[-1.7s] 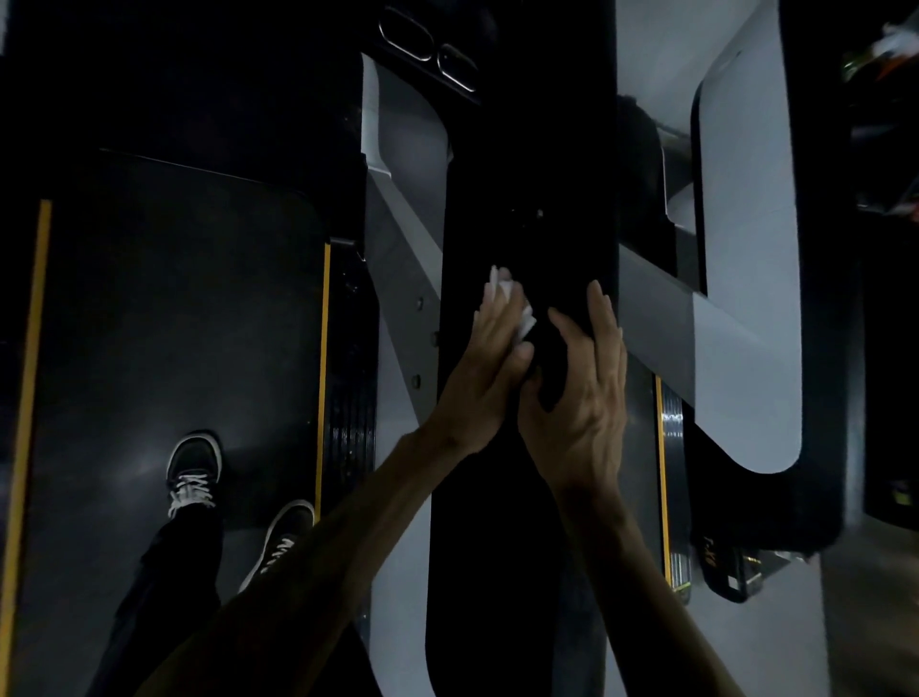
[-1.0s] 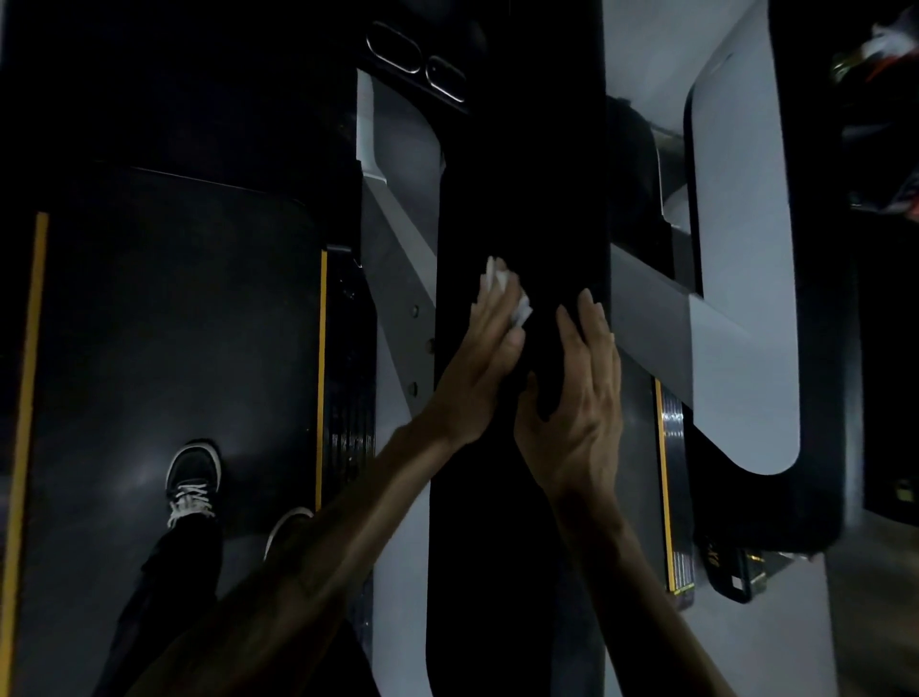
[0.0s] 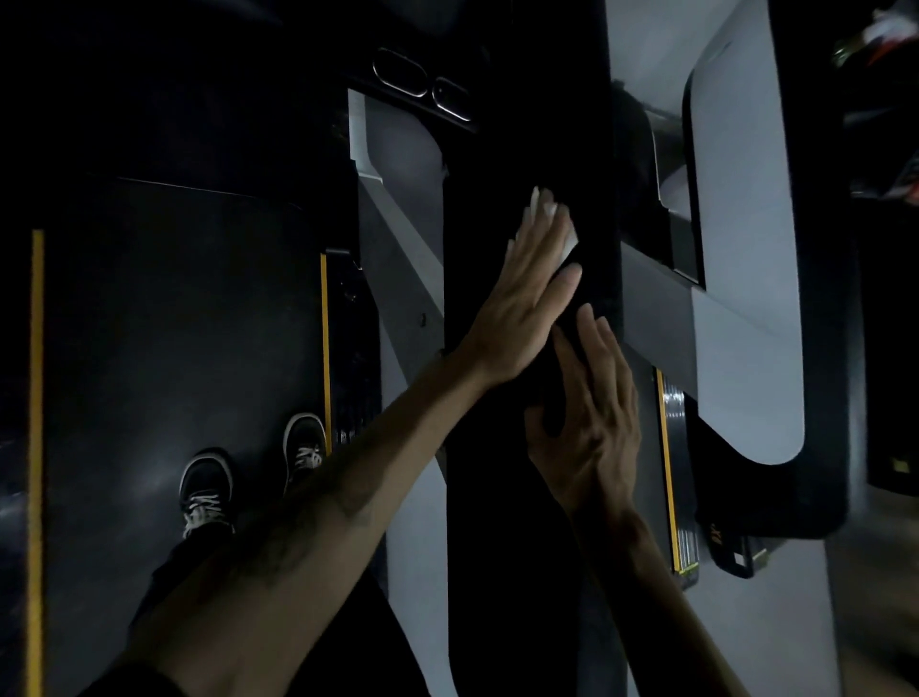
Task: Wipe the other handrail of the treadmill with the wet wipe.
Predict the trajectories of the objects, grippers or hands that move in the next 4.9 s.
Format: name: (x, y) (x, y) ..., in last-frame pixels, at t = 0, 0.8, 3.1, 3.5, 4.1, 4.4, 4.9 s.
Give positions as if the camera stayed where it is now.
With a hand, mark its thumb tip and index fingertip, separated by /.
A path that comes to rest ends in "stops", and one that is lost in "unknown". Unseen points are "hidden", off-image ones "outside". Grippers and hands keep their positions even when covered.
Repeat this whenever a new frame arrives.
white wet wipe: (547, 224) (512, 225) (471, 211) (450, 267) (467, 256) (476, 251) (474, 265)
left hand: (572, 264)/(552, 213) (532, 253)/(522, 220) (493, 224)/(478, 201) (482, 290)/(455, 261) (486, 288)/(474, 251) (483, 281)/(479, 242) (478, 288)/(486, 242)
right hand: (545, 382)/(567, 327) (522, 301)/(541, 239) (524, 306)/(535, 248) (520, 299)/(532, 251) stops

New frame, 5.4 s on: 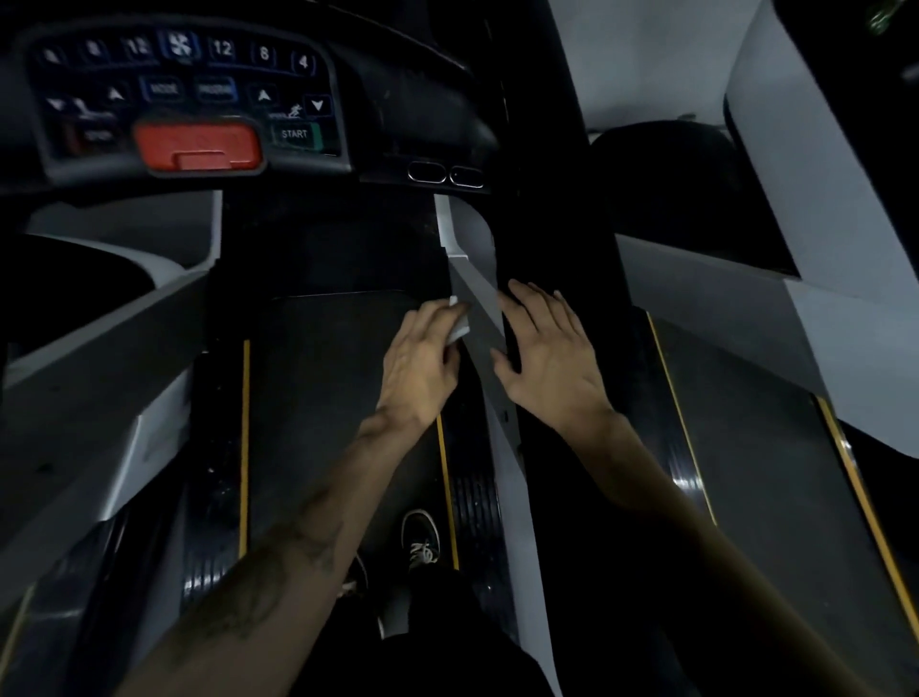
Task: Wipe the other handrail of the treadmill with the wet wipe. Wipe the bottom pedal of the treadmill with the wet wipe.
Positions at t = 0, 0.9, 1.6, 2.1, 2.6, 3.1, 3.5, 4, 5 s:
white wet wipe: (457, 322) (137, 507) (10, 458) (61, 450) (179, 411) (212, 403) (219, 404) (221, 413) (231, 369)
left hand: (450, 353)/(460, 305) (144, 543)/(125, 483) (32, 487)/outside (82, 473)/(44, 447) (194, 421)/(169, 407) (225, 410)/(205, 400) (236, 404)/(221, 397) (227, 429)/(213, 428) (218, 427)/(202, 428)
right hand: (495, 345)/(508, 291) (171, 555)/(162, 470) (62, 448)/(13, 394) (109, 438)/(66, 400) (206, 403)/(170, 385) (242, 395)/(212, 379) (249, 401)/(222, 386) (239, 424)/(213, 414) (244, 390)/(227, 372)

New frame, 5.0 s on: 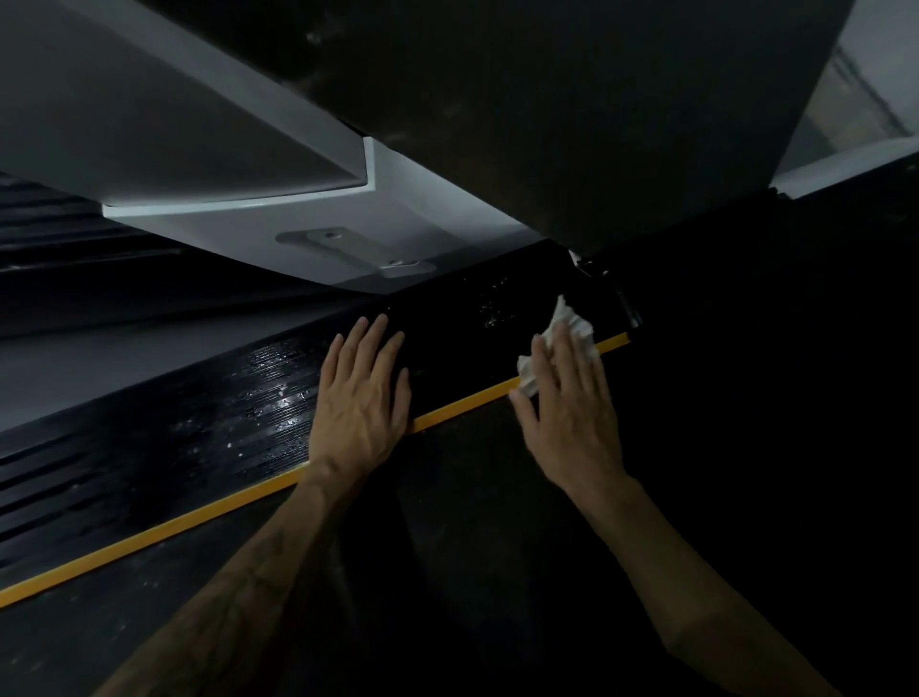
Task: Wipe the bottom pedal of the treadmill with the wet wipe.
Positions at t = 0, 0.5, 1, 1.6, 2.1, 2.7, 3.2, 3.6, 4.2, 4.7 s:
white wet wipe: (557, 342) (582, 326) (603, 309) (570, 314) (557, 316) (570, 316) (562, 299) (543, 295) (546, 302) (520, 297)
right hand: (514, 392)/(545, 334) (519, 359)/(560, 315) (532, 330)/(580, 292) (511, 349)/(543, 300) (506, 353)/(531, 302) (529, 359)/(544, 306) (519, 340)/(539, 286) (500, 341)/(519, 284) (503, 336)/(521, 283) (479, 346)/(486, 291)

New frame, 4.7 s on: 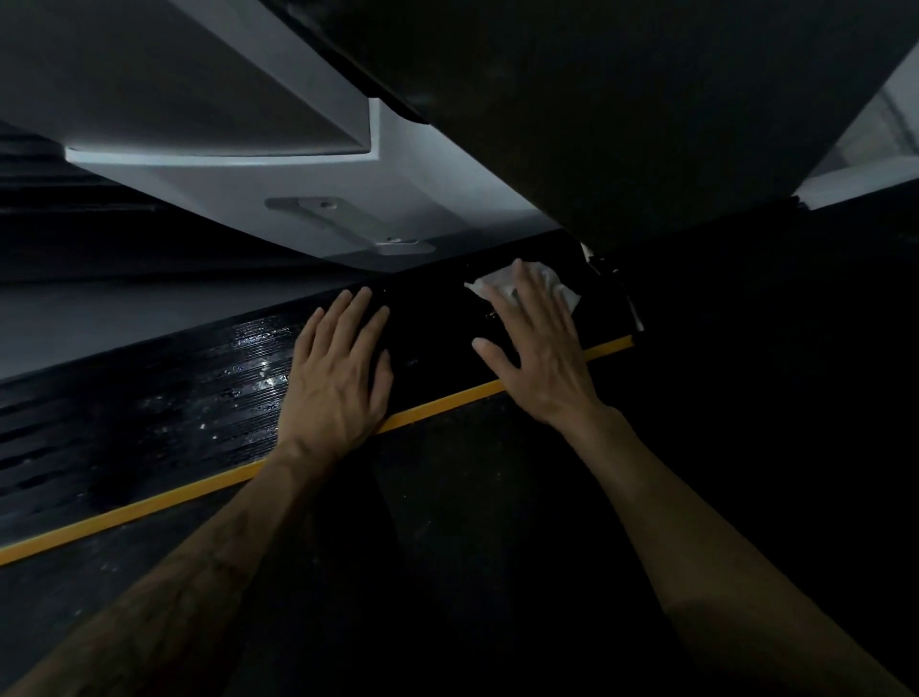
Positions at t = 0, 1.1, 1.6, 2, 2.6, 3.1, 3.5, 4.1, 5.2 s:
white wet wipe: (526, 290) (513, 285) (524, 290) (506, 323) (539, 304) (538, 310) (522, 345) (516, 331) (457, 346)
left hand: (385, 352)/(375, 306) (383, 351)/(371, 305) (382, 351)/(373, 305) (382, 352)/(372, 305) (383, 351)/(372, 306) (383, 351)/(371, 306) (381, 351)/(373, 305) (382, 350)/(374, 305) (335, 362)/(315, 312)
right hand: (479, 339)/(490, 280) (475, 335)/(482, 278) (485, 337)/(503, 275) (475, 383)/(483, 317) (496, 348)/(515, 288) (498, 348)/(520, 295) (490, 394)/(504, 335) (464, 370)/(499, 313) (396, 395)/(434, 331)

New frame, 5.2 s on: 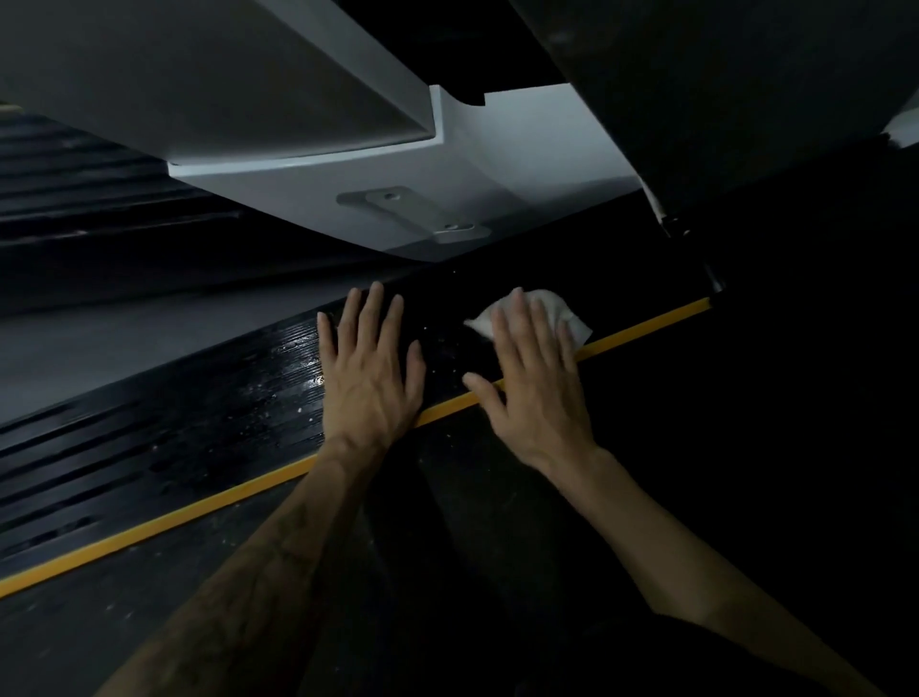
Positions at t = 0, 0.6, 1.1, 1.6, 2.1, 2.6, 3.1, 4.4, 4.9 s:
white wet wipe: (530, 319) (503, 360) (505, 356) (516, 356) (491, 345) (496, 332) (491, 320) (486, 313) (494, 309)
right hand: (474, 372)/(505, 307) (475, 421)/(470, 357) (477, 417)/(471, 355) (485, 410)/(486, 351) (462, 404)/(463, 340) (471, 390)/(465, 328) (465, 376)/(462, 318) (466, 367)/(457, 310) (473, 365)/(465, 308)

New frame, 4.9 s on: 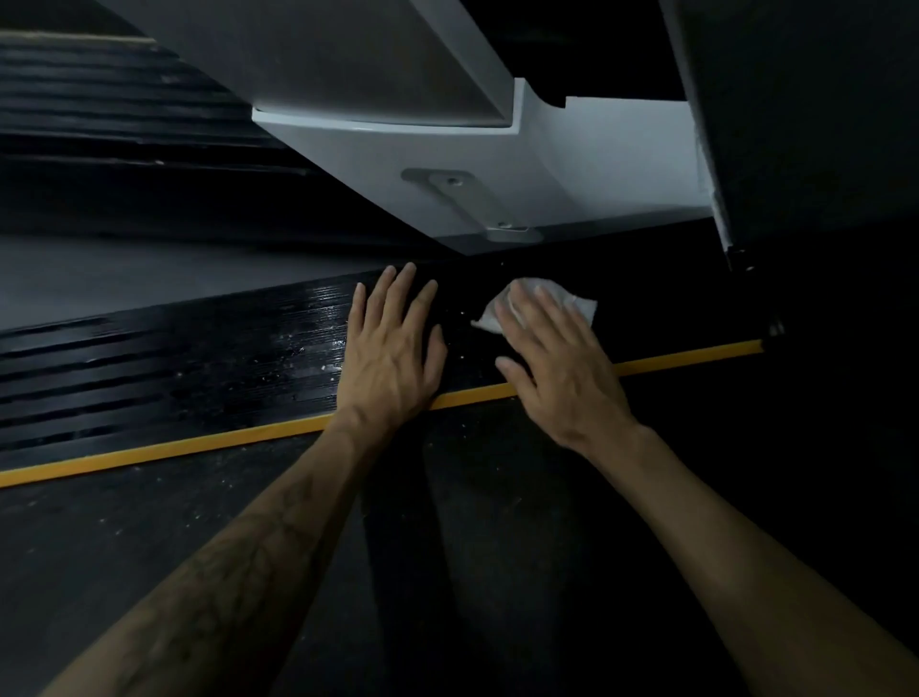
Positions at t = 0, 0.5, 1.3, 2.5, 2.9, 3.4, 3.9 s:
white wet wipe: (536, 308) (526, 298) (459, 293) (473, 319) (458, 332) (469, 331) (482, 338)
left hand: (437, 327)/(424, 281) (429, 328)/(421, 283) (369, 336)/(356, 290) (362, 343)/(354, 296) (365, 343)/(354, 295) (350, 356)/(337, 307) (353, 347)/(338, 299)
right hand: (504, 359)/(506, 301) (491, 348)/(502, 288) (412, 340)/(436, 278) (437, 366)/(453, 306) (419, 385)/(433, 321) (432, 380)/(444, 317) (449, 383)/(456, 321)

